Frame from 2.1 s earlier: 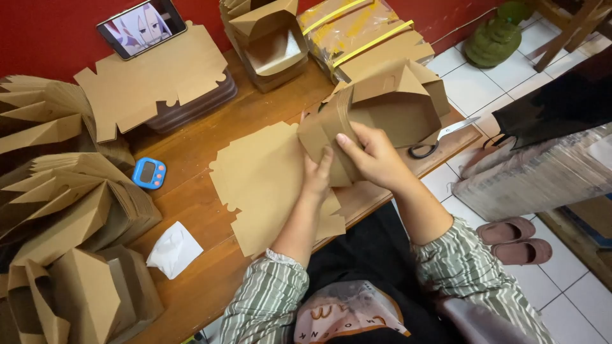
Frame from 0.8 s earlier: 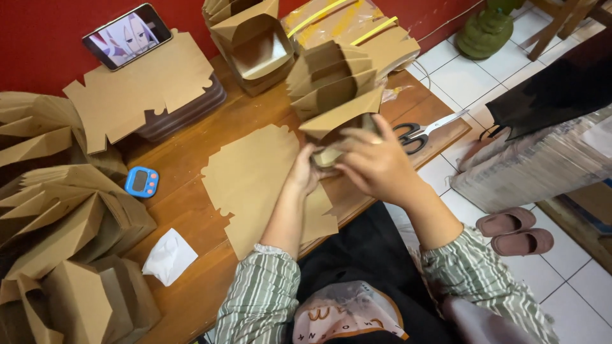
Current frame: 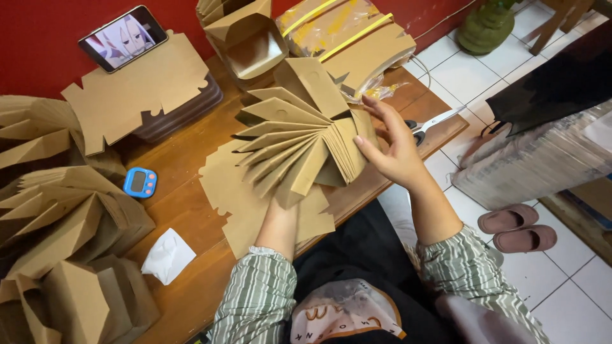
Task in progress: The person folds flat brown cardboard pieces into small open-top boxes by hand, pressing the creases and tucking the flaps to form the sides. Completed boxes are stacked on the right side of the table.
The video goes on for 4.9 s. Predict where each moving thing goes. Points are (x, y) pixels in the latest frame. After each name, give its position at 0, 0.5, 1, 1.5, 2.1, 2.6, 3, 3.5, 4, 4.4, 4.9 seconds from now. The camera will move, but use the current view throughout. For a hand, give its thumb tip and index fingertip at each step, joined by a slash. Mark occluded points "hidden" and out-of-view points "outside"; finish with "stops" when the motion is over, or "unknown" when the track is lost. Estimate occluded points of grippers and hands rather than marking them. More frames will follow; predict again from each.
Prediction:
stack of nested brown cardboard boxes: (308, 132) (305, 130) (337, 117) (345, 112) (347, 104) (349, 103) (350, 101) (353, 104) (359, 105) (359, 102) (354, 102)
left hand: (318, 161)/(317, 143) (319, 165)/(312, 138) (321, 163)/(311, 128) (328, 143)/(311, 131) (326, 134)/(317, 130) (321, 139)/(320, 133) (315, 140)/(314, 134) (319, 142)/(319, 137) (324, 139)/(325, 134) (328, 141)/(329, 137) (318, 136)/(325, 131)
right hand: (358, 138)/(368, 100) (368, 139)/(361, 113) (369, 134)/(371, 103) (376, 139)/(380, 126) (333, 151)/(341, 146) (337, 147)/(340, 150) (342, 143)/(346, 146) (339, 148)/(345, 153) (331, 147)/(346, 148) (333, 145)/(357, 145) (333, 150)/(343, 150)

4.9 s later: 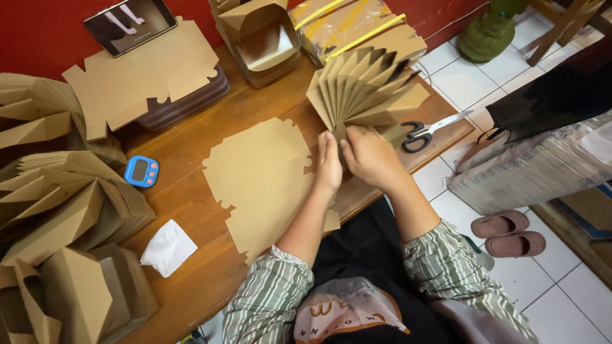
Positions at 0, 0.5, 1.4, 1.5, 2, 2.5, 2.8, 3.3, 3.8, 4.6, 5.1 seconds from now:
flat die-cut brown cardboard sheet: (266, 186) (266, 186) (266, 186) (266, 186) (265, 187) (267, 184) (263, 190) (254, 183) (257, 196) (250, 201) (246, 200)
left hand: (326, 130)/(333, 126) (322, 110)/(328, 111) (248, 217)/(251, 203) (246, 218)/(251, 206) (229, 215)/(235, 205) (214, 220)/(217, 209) (191, 233)/(185, 220) (187, 227)/(159, 211) (216, 223)/(213, 214) (215, 222)/(212, 213) (210, 223)/(207, 215)
right hand: (341, 144)/(351, 146) (337, 142)/(335, 129) (283, 249)/(263, 215) (284, 250)/(262, 217) (285, 250)/(266, 220) (282, 245)/(266, 235) (280, 230)/(264, 227) (323, 134)/(319, 121) (303, 165)/(292, 130) (271, 183)/(266, 154) (276, 172)/(271, 146)

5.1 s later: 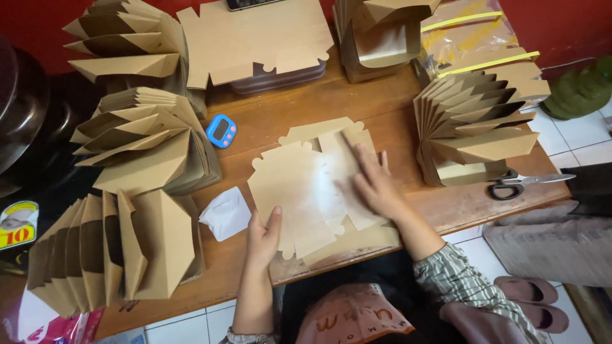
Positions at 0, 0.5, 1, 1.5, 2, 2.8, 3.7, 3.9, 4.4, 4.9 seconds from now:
flat die-cut brown cardboard sheet: (314, 194) (325, 186) (326, 184) (320, 180) (319, 181) (320, 185) (320, 186) (318, 186) (326, 186) (326, 186)
left hand: (277, 207)/(274, 198) (287, 209)/(242, 187) (315, 220)/(313, 197) (313, 221)/(301, 189) (315, 220)/(310, 203) (304, 218)/(298, 193) (298, 214)/(299, 191) (297, 215)/(296, 189) (298, 216)/(291, 187) (302, 213)/(297, 188)
right hand: (354, 177)/(356, 149) (376, 163)/(371, 150) (369, 146)/(356, 135) (326, 175)/(337, 145) (324, 174)/(334, 146) (318, 182)/(332, 149) (319, 184)/(330, 149) (319, 208)/(330, 155) (385, 189)/(405, 151) (330, 237)/(319, 231)

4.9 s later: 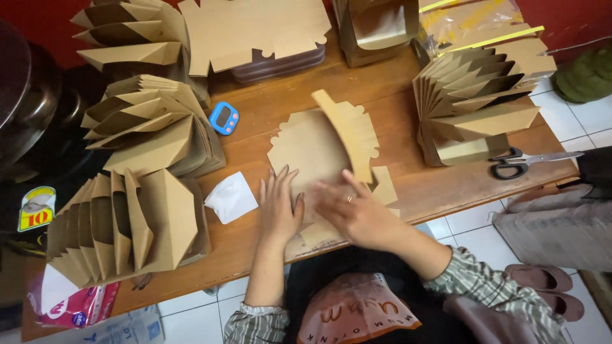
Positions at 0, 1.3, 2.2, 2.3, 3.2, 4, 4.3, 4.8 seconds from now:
flat die-cut brown cardboard sheet: (323, 167) (348, 159) (344, 163) (340, 163) (341, 159) (333, 164) stops
left hand: (302, 196)/(296, 171) (349, 152)/(327, 128) (323, 138)/(311, 127) (291, 142)/(290, 128) (321, 156)/(300, 136) (281, 208)/(295, 199) (284, 216)/(289, 208) (289, 203)/(282, 194)
right hand: (327, 215)/(316, 209) (345, 169)/(334, 152) (355, 145)/(331, 141) (326, 165)/(307, 159) (315, 167)/(301, 147) (317, 170)/(309, 154) (313, 176)/(305, 168) (313, 180)/(306, 176)

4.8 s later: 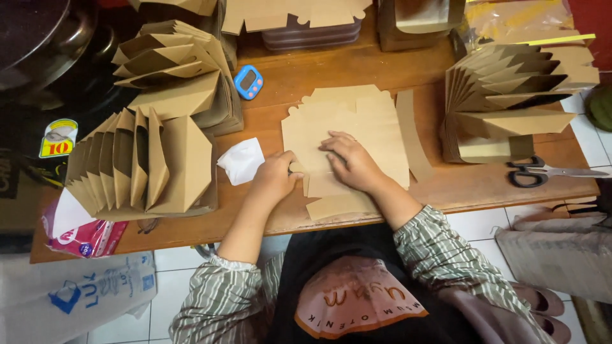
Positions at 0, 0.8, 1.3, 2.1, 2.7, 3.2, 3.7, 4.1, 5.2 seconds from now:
flat die-cut brown cardboard sheet: (348, 145) (352, 145) (353, 141) (342, 145) (343, 143) (334, 146) (332, 144) (333, 140) (330, 150)
left hand: (301, 176)/(295, 166) (320, 186)/(320, 179) (325, 182)/(319, 162) (333, 190)/(337, 171) (338, 182)/(339, 171) (353, 208)/(359, 180) (357, 183)/(356, 164) (357, 177)/(358, 163) (359, 186)/(361, 174)
right hand: (329, 155)/(323, 150) (340, 179)/(336, 179) (335, 178)/(334, 152) (345, 181)/(343, 176) (347, 203)/(347, 161) (370, 187)/(367, 185) (369, 186)/(373, 159) (378, 198)/(386, 150) (391, 192)/(390, 179)

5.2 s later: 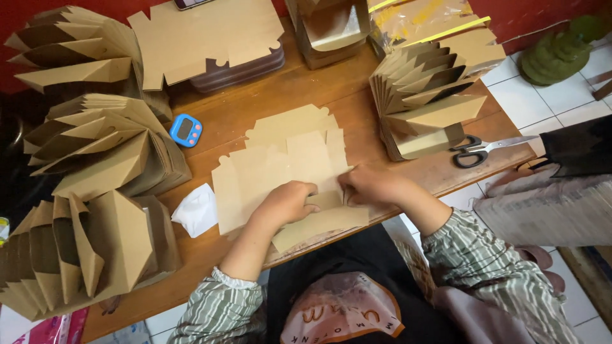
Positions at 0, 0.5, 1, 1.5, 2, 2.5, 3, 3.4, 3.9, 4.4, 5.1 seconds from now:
flat die-cut brown cardboard sheet: (281, 180) (283, 181) (283, 182) (289, 187) (291, 193) (292, 193) (294, 186) (292, 185) (296, 181) (294, 180) (307, 184)
left hand: (315, 210)/(316, 196) (335, 214)/(331, 195) (349, 205)/(344, 194) (338, 204)/(336, 191) (317, 183)/(308, 150) (318, 185)/(308, 147) (309, 176)/(305, 142) (309, 174)/(302, 143) (302, 150)/(304, 151) (303, 172)/(309, 158) (288, 157)/(287, 147)
right hand: (351, 204)/(347, 192) (352, 206)/(349, 193) (358, 200)/(352, 181) (341, 151)/(338, 130) (342, 155)/(340, 148) (346, 162)/(342, 163) (328, 163)/(327, 150) (332, 153)/(332, 150) (320, 147)/(323, 148) (319, 155)/(319, 151) (313, 157)/(306, 136)

